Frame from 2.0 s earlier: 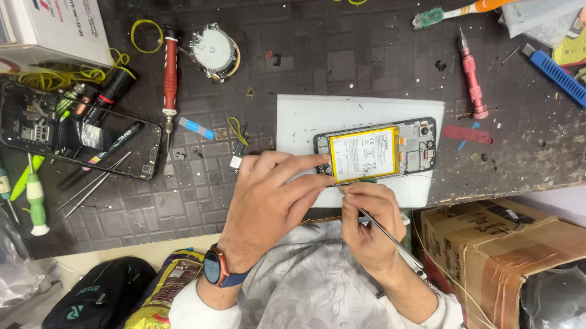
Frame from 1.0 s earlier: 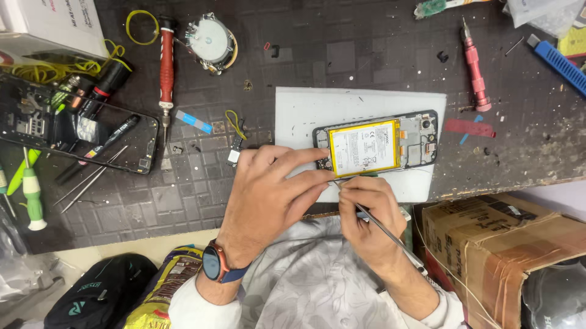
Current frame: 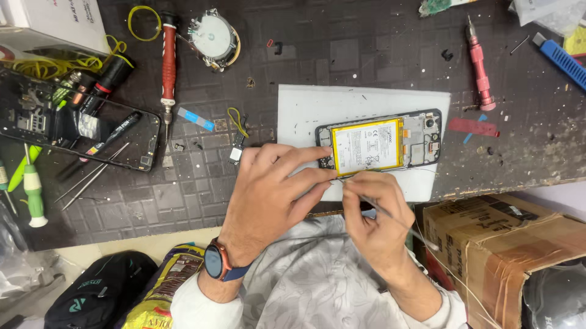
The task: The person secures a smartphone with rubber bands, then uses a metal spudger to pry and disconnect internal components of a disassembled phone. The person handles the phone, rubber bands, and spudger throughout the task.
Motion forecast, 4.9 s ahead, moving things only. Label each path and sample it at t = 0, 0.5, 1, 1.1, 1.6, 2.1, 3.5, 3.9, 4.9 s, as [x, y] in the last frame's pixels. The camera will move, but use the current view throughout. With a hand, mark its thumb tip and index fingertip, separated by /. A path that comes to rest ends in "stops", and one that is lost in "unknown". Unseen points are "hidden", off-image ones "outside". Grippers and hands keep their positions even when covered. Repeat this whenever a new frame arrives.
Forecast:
long metal spudger: [388, 215] [399, 220] [396, 209] [395, 208] [381, 224] [386, 217] [396, 219] [390, 214] [396, 212]
right hand: [349, 187]/[354, 184] [359, 194]/[369, 188] [360, 193]/[368, 185] [358, 193]/[366, 185] [349, 195]/[358, 191] [348, 191]/[361, 188] [352, 189]/[366, 187] [352, 188]/[364, 185] [355, 189]/[369, 184]

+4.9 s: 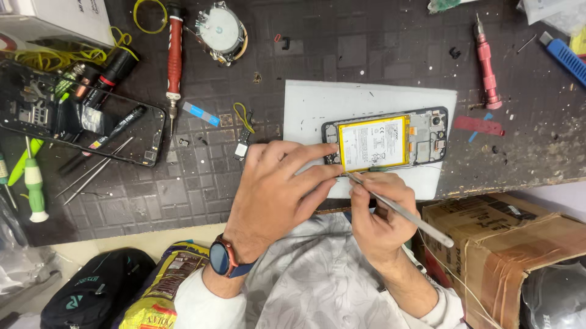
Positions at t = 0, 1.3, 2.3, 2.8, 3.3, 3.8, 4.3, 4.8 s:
right hand: [359, 187]/[373, 183] [354, 185]/[363, 182] [361, 186]/[367, 183] [355, 183]/[363, 180] stops

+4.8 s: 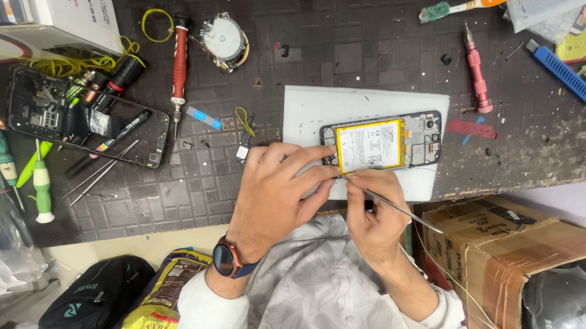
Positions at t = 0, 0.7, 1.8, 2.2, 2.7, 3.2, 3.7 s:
long metal spudger: [394, 205] [393, 210] [391, 217] [387, 217] [390, 218] [387, 220] [460, 239]
left hand: [329, 184]/[332, 174] [328, 185]/[333, 173] [329, 184]/[332, 175] [328, 184]/[331, 174] [328, 184]/[330, 175] [336, 173]/[332, 162] [336, 174]/[334, 164]
right hand: [355, 183]/[360, 178] [352, 183]/[361, 181] [351, 185]/[358, 183] [348, 185]/[354, 183] [351, 187]/[358, 185] [350, 188]/[356, 186] [428, 212]/[427, 200]

